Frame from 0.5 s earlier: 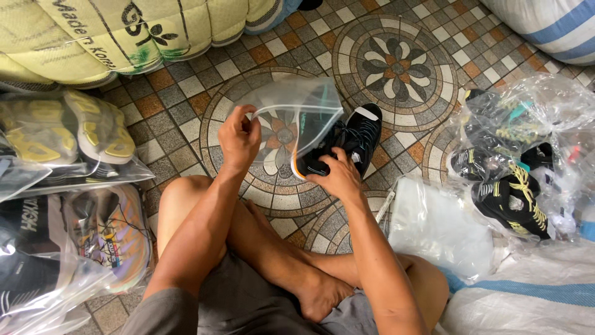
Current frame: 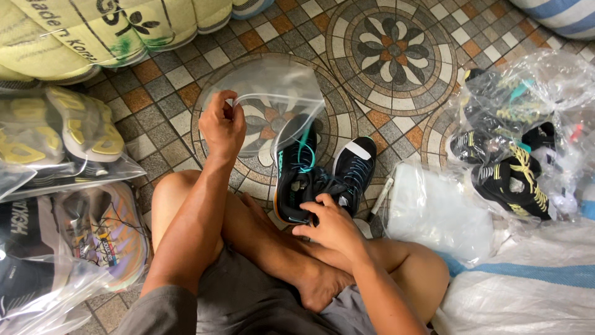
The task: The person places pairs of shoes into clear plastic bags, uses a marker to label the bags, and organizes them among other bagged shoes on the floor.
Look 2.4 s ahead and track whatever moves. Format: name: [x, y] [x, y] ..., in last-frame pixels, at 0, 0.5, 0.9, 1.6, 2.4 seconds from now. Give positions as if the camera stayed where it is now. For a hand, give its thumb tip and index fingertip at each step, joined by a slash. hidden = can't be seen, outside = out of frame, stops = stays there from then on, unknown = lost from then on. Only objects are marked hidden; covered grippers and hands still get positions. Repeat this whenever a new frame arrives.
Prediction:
clear plastic zip bag: [271, 96] [284, 95] [288, 93] [288, 99] [292, 100]
small red and white label: [358, 150] [364, 152] [362, 148] [367, 164] [363, 167]
left hand: [236, 106]/[237, 96] [262, 117]/[262, 110] stops
right hand: [293, 235]/[303, 213] [356, 162]/[364, 146] [364, 156]/[365, 146] [375, 158]/[362, 151] [365, 164]/[357, 161]

